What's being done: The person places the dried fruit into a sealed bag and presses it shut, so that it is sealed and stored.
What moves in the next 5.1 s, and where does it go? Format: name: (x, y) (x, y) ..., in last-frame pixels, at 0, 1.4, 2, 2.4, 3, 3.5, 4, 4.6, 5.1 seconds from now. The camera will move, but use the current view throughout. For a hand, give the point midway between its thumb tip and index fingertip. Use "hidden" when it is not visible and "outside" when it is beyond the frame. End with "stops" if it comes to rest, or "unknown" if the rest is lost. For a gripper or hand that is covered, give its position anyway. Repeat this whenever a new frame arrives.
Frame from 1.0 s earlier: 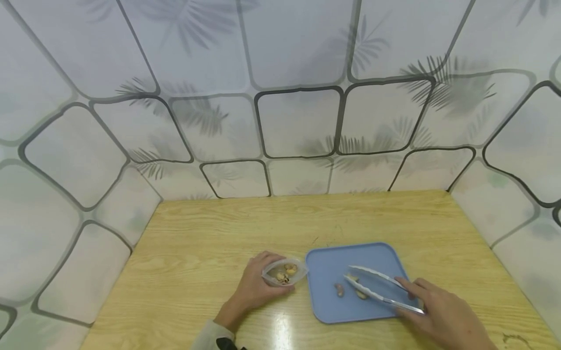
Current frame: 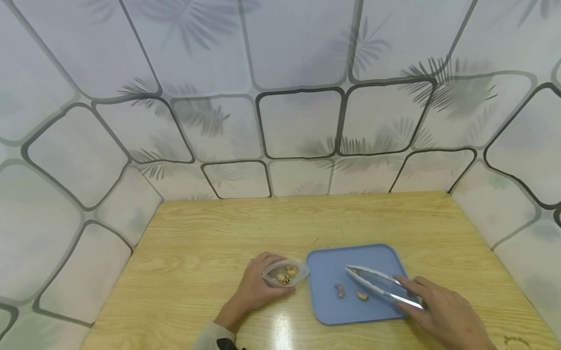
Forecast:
metal tongs with white tips: (385, 286) (335, 277) (317, 276) (320, 277) (341, 286) (360, 295) (366, 301) (371, 301) (372, 300)
small brown dried fruit piece: (355, 271) (301, 270) hidden hidden hidden hidden hidden hidden hidden
right hand: (393, 292) (340, 281) (323, 278) (328, 280) (353, 290) (368, 299) (373, 305) (378, 307) (378, 306)

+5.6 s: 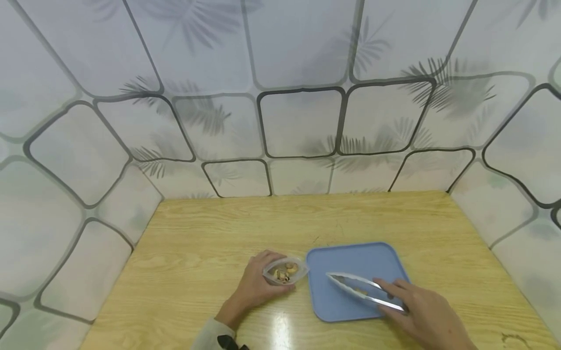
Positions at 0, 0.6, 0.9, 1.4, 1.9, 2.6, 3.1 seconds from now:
metal tongs with white tips: (368, 290) (348, 279) (337, 274) (322, 273) (325, 273) (360, 282) (376, 293)
dark oblong dried fruit piece: (340, 279) (318, 269) (307, 267) (294, 268) hidden hidden hidden
right hand: (374, 294) (354, 282) (342, 277) (328, 275) (331, 276) (365, 287) (384, 300)

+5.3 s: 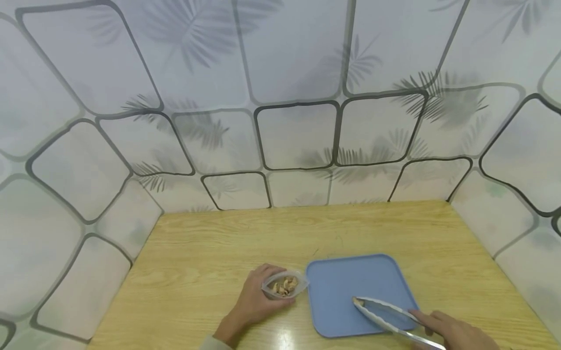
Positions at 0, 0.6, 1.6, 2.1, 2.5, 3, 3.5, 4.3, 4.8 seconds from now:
small clear zip bag: (285, 285) (285, 285) (284, 285) (284, 285) (284, 285) (285, 285) (285, 284) (283, 274) (296, 279)
metal tongs with white tips: hidden (373, 302) (321, 291) (322, 288) (353, 279) (403, 276) (421, 278) (425, 283) (425, 284)
left hand: (291, 286) (291, 286) (291, 286) (291, 286) (291, 286) (291, 286) (290, 284) (290, 273) (302, 277)

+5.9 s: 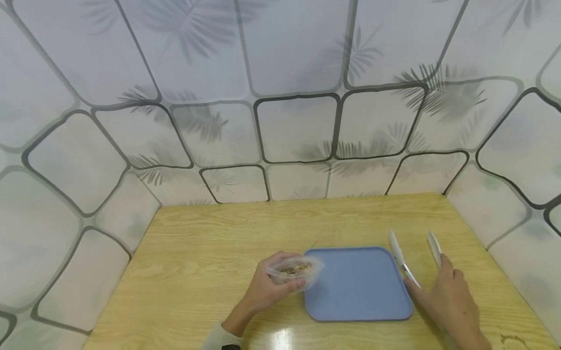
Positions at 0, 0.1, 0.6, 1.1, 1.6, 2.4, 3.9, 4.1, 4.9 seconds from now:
small clear zip bag: (296, 270) (296, 270) (294, 270) (297, 272) (299, 276) (311, 264) (321, 262) (321, 264) (312, 263)
left hand: (302, 269) (302, 269) (300, 267) (303, 270) (305, 270) (310, 274) (296, 247) (296, 248) (287, 249)
right hand: (425, 266) (424, 264) (363, 258) (324, 270) (326, 267) (342, 243) (349, 242) (349, 242) (335, 250)

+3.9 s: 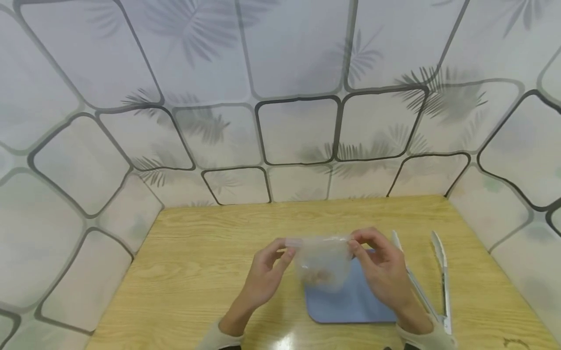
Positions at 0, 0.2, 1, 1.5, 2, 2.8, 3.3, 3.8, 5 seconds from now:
small clear zip bag: (322, 263) (322, 266) (313, 264) (309, 261) (307, 261) (318, 267) (321, 275) (317, 270) (314, 285)
left hand: (297, 249) (297, 250) (287, 250) (281, 245) (276, 240) (293, 254) (294, 258) (298, 262) (307, 274)
right hand: (350, 243) (350, 244) (336, 252) (325, 288) (333, 294) (335, 249) (336, 254) (328, 261) (318, 273)

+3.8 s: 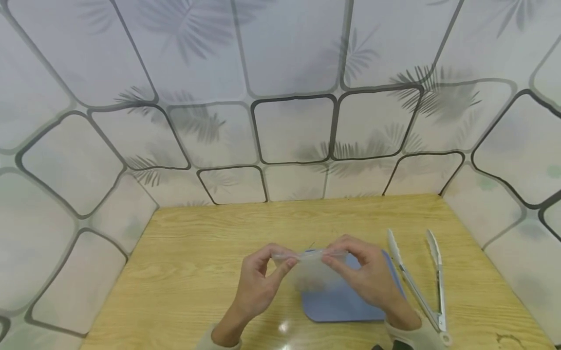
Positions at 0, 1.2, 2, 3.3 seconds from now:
small clear zip bag: (313, 269) (310, 284) (319, 311) (289, 322)
left hand: (294, 261) (304, 273) (311, 304) (259, 302)
right hand: (325, 260) (314, 272) (323, 306) (321, 302)

